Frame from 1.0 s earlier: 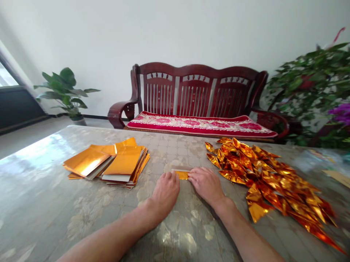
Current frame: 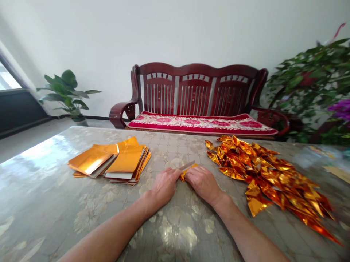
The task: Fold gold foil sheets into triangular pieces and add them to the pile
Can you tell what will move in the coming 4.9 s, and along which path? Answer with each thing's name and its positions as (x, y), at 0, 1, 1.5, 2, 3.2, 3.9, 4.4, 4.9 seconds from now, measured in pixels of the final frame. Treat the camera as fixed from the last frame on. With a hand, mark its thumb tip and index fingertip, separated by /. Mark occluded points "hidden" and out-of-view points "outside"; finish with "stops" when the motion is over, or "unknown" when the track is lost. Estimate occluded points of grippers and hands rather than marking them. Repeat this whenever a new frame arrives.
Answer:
left hand: (175, 178)/(183, 178) (175, 176)/(183, 173) (180, 175)/(185, 169) (177, 170)/(180, 164) (176, 171)/(179, 163) (177, 173)/(178, 176) stops

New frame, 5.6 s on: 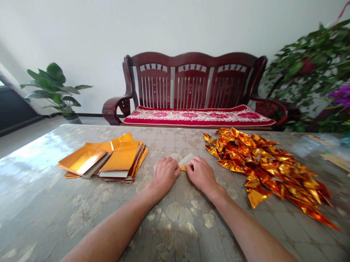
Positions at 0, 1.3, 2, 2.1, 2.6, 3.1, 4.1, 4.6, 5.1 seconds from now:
folded gold foil sheet: (183, 165) (186, 160) (185, 164) (185, 166) (188, 172) (190, 173) (192, 178) stops
left hand: (177, 167)/(175, 170) (183, 174)/(183, 176) (189, 179)/(187, 180) (188, 178)/(189, 176) (192, 187)/(191, 183) (194, 188)/(192, 183) (191, 188)/(190, 178) stops
right hand: (190, 165)/(191, 170) (189, 162)/(193, 165) (192, 164)/(191, 162) (191, 163)/(187, 161) (193, 164)/(190, 163) (192, 165)/(191, 160) (191, 167)/(188, 168) (190, 167)/(187, 169) (191, 169)/(187, 170)

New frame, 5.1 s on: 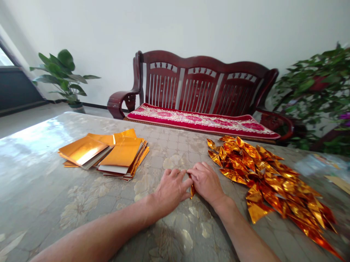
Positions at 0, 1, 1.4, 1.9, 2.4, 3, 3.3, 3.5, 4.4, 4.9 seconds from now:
folded gold foil sheet: (191, 186) (192, 186) (193, 184) (193, 185) (194, 185) (192, 179) (190, 179) (190, 178) (187, 176) (187, 174)
left hand: (190, 193)/(190, 183) (189, 195)/(190, 180) (189, 195)/(188, 180) (190, 194)/(191, 177) (190, 195)/(190, 179) (191, 192)/(194, 188) (189, 197)/(189, 197) (188, 195)/(188, 195) (180, 188)/(184, 185) (182, 187)/(188, 183)
right hand: (192, 173)/(187, 174) (195, 176)/(188, 176) (199, 177)/(192, 177) (200, 177)/(191, 179) (203, 177)/(198, 182) (202, 179)/(195, 182) (203, 180)/(194, 182) (202, 179)/(193, 182) (193, 176)/(187, 177) (194, 174)/(186, 167)

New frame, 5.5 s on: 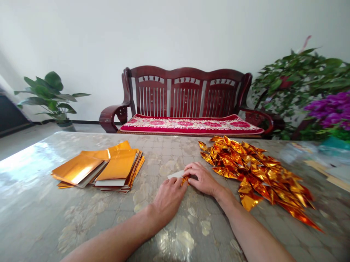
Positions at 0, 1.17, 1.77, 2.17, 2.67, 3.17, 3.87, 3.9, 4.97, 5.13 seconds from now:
left hand: (181, 191)/(188, 184) (182, 191)/(189, 184) (182, 192)/(188, 185) (182, 192)/(188, 185) (181, 191)/(189, 182) (182, 193)/(188, 185) (183, 192)/(190, 185) (183, 192)/(190, 185) (182, 191)/(188, 188) (179, 183)/(182, 184)
right hand: (190, 179)/(183, 177) (192, 179)/(188, 179) (188, 176)/(188, 178) (187, 176)/(188, 177) (188, 175)/(188, 176) (187, 173)/(187, 173) (187, 173)/(187, 175) (187, 173)/(187, 175) (188, 173)/(188, 174) (189, 173)/(186, 170)

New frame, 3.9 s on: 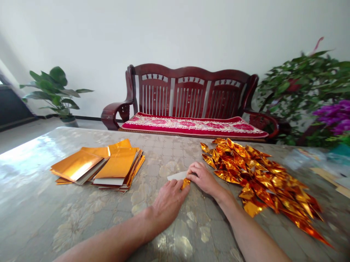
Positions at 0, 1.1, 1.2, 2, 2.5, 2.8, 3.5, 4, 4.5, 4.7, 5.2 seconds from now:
left hand: (182, 195)/(190, 188) (182, 194)/(188, 191) (179, 185)/(182, 187) (178, 183)/(175, 175) (175, 181)/(175, 180) (174, 178)/(174, 181) (174, 184)/(173, 186) (173, 184)/(172, 186) (170, 177)/(170, 181) (170, 175)/(170, 178) (170, 173)/(169, 175)
right hand: (187, 175)/(188, 177) (189, 175)/(189, 177) (189, 175)/(187, 172) (191, 177)/(189, 176) (189, 178)/(186, 178) (188, 178)/(186, 180) (190, 179)/(185, 182) (193, 181)/(185, 182) (188, 183)/(186, 183) (188, 184)/(186, 183) (186, 182)/(189, 185)

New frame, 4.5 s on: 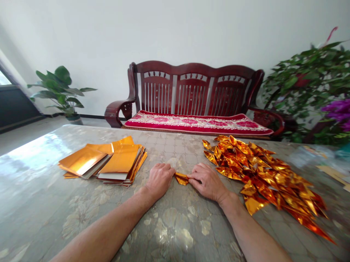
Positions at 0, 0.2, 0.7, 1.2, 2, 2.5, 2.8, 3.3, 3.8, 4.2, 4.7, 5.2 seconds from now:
left hand: (172, 173)/(172, 177) (172, 171)/(172, 174) (171, 169)/(171, 171) (173, 170)/(175, 172) (169, 169)/(173, 170) (182, 189)/(186, 182) (185, 193)/(188, 179) (182, 186)/(186, 180) (180, 184)/(181, 182) (180, 183)/(181, 182) (179, 182)/(181, 182) (177, 180)/(182, 182)

